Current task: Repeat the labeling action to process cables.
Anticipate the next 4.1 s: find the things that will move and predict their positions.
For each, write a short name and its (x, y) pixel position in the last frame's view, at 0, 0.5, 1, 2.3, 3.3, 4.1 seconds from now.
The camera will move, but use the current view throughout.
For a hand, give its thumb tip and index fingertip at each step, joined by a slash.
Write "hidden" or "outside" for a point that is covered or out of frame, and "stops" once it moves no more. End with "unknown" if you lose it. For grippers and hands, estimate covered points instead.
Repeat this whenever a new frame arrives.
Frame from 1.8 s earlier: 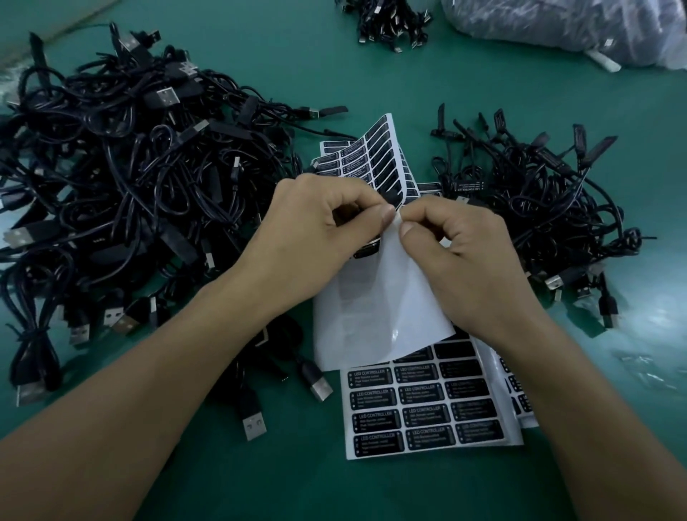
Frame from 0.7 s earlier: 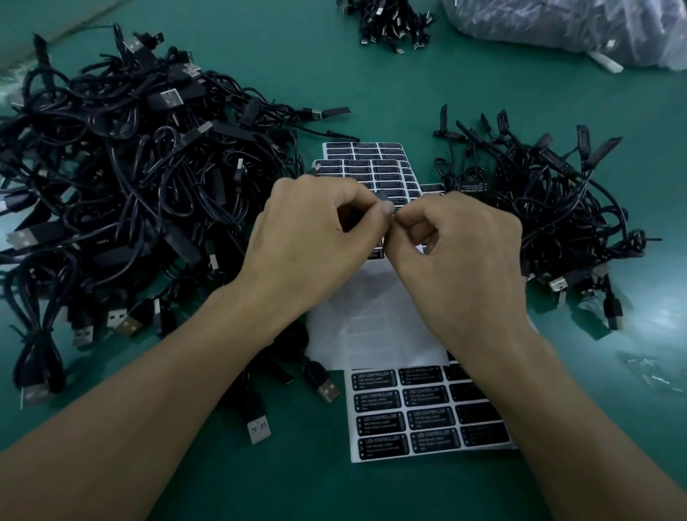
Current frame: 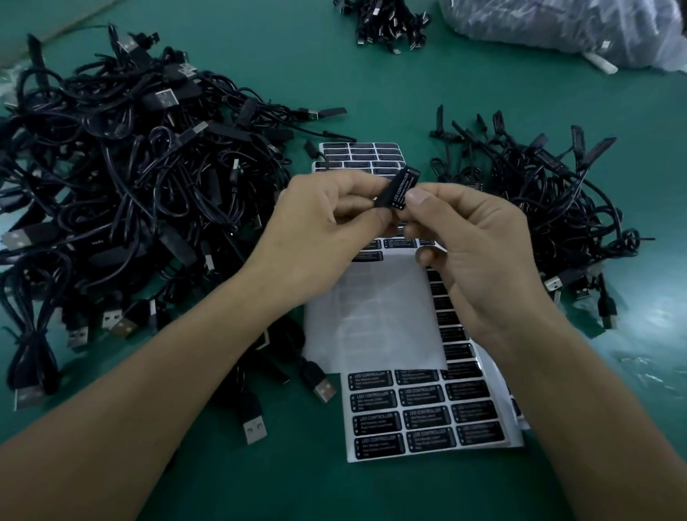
left hand: (388, 215)/(403, 186) (390, 208)/(395, 212) (394, 213)/(400, 209) (395, 229)/(403, 199) stops

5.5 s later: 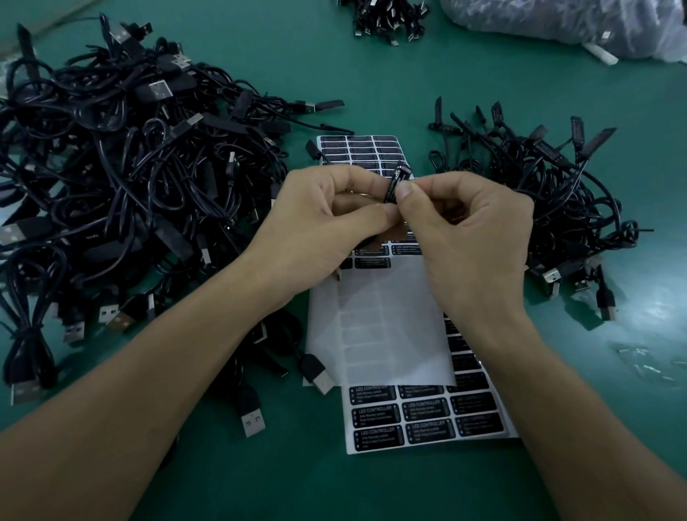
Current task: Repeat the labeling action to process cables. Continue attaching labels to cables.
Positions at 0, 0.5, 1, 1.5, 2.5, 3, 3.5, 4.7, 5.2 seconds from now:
partly used label sheet: (376, 272) (376, 272) (376, 272) (376, 272) (376, 272) (376, 272) (376, 272) (376, 260) (388, 256)
black bundled USB cable: (391, 200) (390, 194) (393, 200) (366, 216) hidden hidden hidden hidden hidden
black bundled USB cable: hidden hidden hidden hidden (335, 200) (359, 188) (391, 207) (353, 179) (365, 196)
small black label sticker: (397, 184) (395, 181) (394, 193) (369, 122) hidden hidden hidden hidden hidden
left hand: (392, 215)/(397, 201) (383, 212)/(392, 212) (406, 212)/(394, 219) (379, 146)/(363, 150) (329, 219)/(327, 187) (314, 188)/(326, 203) (344, 166)/(347, 129) (356, 189)/(351, 207) (396, 257)/(353, 226)
right hand: (401, 179)/(397, 188) (391, 181)/(430, 190) (406, 170)/(392, 186) (345, 231)/(344, 231) (510, 198)/(529, 158) (426, 180)/(424, 169) (415, 197)/(426, 177) (391, 249)/(398, 183) (407, 245)/(409, 176)

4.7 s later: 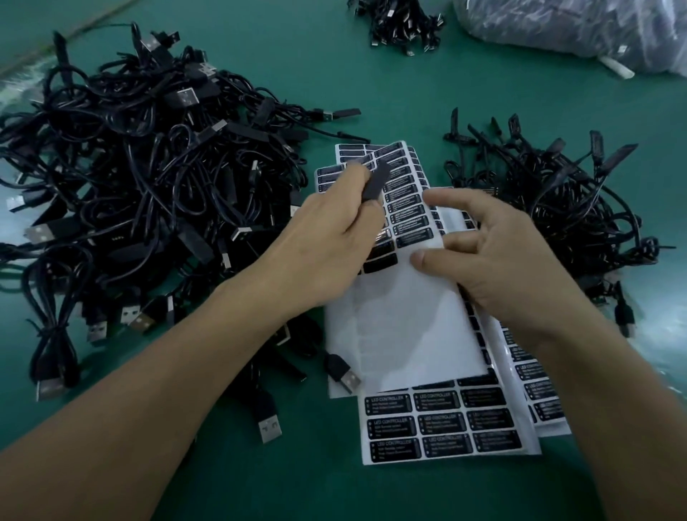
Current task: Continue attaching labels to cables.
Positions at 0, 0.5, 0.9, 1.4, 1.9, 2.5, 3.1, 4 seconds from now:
partly used label sheet: (395, 269) (409, 265) (409, 260) (409, 255) (403, 254) (406, 262) stops
black bundled USB cable: (372, 188) (385, 204) (383, 201) (380, 198) (377, 197) (346, 181) (371, 173) (380, 245)
small black label sticker: (380, 263) (380, 263) hidden hidden hidden (397, 239) (438, 194) (431, 190)
left hand: (375, 198)/(369, 215) (413, 266)/(373, 234) (413, 260)/(374, 229) (409, 258)/(369, 230) (385, 246)/(357, 227) (375, 231)/(342, 204) (365, 186)/(362, 217) (404, 226)/(409, 211)
right hand: (408, 258)/(417, 192) (424, 254)/(427, 186) (414, 257)/(423, 185) (417, 248)/(424, 185) (414, 250)/(429, 198) (375, 252)/(403, 249) (434, 202)/(433, 217) (428, 196)/(422, 198)

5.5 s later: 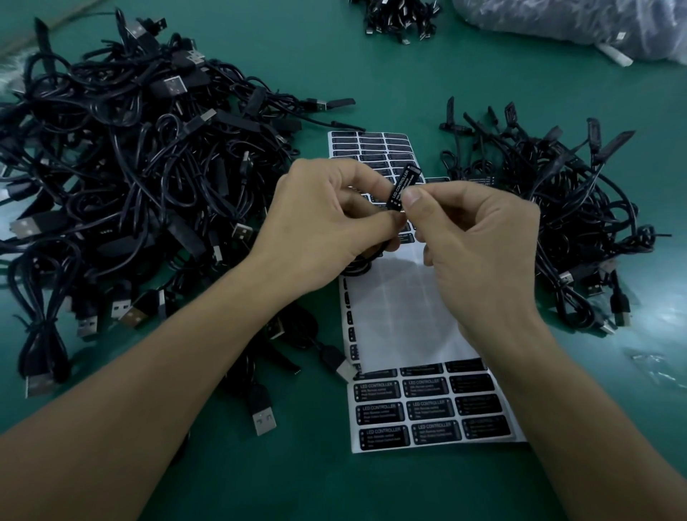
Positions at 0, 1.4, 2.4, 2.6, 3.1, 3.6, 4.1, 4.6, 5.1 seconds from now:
black bundled USB cable: (365, 258) (365, 262) (362, 266) (361, 266) (359, 265) (364, 234) (455, 227) hidden hidden
small black label sticker: (404, 187) (408, 188) (409, 187) (410, 187) (412, 187) (366, 135) (344, 135) hidden hidden
left hand: (402, 218)/(390, 205) (398, 223)/(393, 211) (385, 216)/(396, 212) (389, 213)/(396, 212) (413, 202)/(406, 212) (378, 149)/(366, 146) (264, 85)/(304, 119) (312, 154)/(327, 155) (300, 171)/(278, 155)
right hand: (404, 186)/(402, 193) (405, 189)/(402, 194) (395, 187)/(413, 200) (398, 189)/(426, 157) (430, 170)/(406, 202) (341, 246)/(350, 244) (452, 163)/(454, 155) (547, 191)/(599, 137) (428, 212)/(419, 203)

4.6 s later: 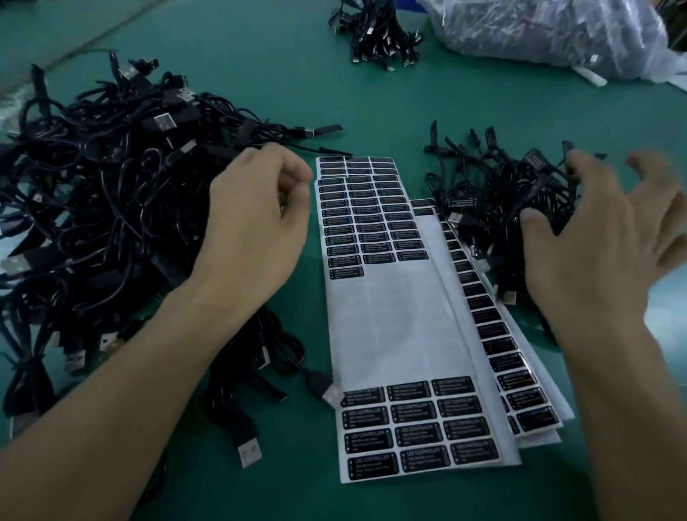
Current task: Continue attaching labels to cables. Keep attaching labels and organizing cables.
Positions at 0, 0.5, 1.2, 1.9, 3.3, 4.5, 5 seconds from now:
partly used label sheet: (384, 271) (384, 271) (384, 271) (384, 271) (390, 262) (404, 259) (399, 257)
black bundled USB cable: hidden hidden (341, 187) (323, 197) (356, 219) (360, 257) (359, 243)
left hand: (299, 184)/(313, 184) (288, 199)/(267, 183) (310, 191)/(335, 172) (253, 158)/(286, 178) (344, 221)/(356, 218) (399, 266)/(380, 257) (382, 256)/(381, 262)
right hand: (526, 212)/(572, 161) (412, 236)/(404, 228) (381, 244)/(417, 151) (452, 197)/(425, 198) (378, 268)/(399, 201) (393, 260)/(409, 220) (387, 258)/(401, 222)

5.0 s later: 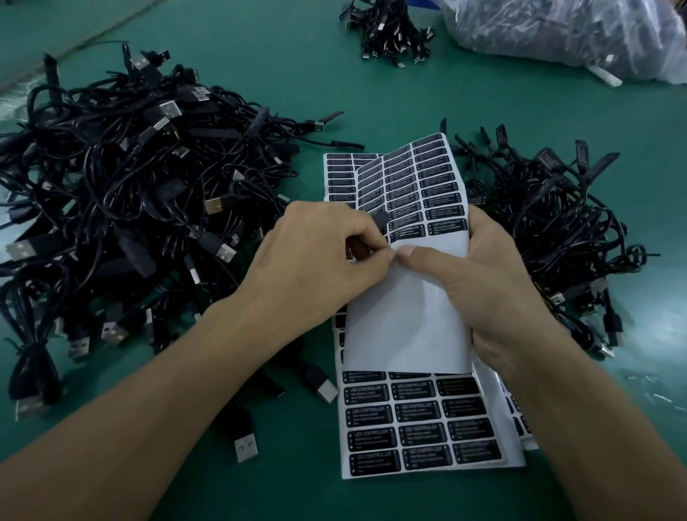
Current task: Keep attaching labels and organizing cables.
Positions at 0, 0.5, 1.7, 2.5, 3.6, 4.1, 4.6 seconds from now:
partly used label sheet: (408, 250) (411, 250) (392, 273) stops
black bundled USB cable: (367, 236) (355, 239) (350, 225) (351, 218) (393, 223) (399, 220) (394, 216)
small black label sticker: hidden (388, 250) (389, 230) (402, 202) (448, 168) (459, 164) (405, 200)
left hand: (390, 250)/(389, 256) (387, 243)/(383, 255) (384, 219)/(387, 233) (384, 206)/(392, 230) (396, 236)/(384, 226) (383, 222)/(393, 244) (384, 223)/(395, 222)
right hand: (394, 252)/(410, 216) (398, 252)/(414, 215) (372, 239)/(388, 254) (404, 215)/(399, 223) (415, 210)/(446, 180) (422, 201)/(458, 177) (408, 212)/(403, 220)

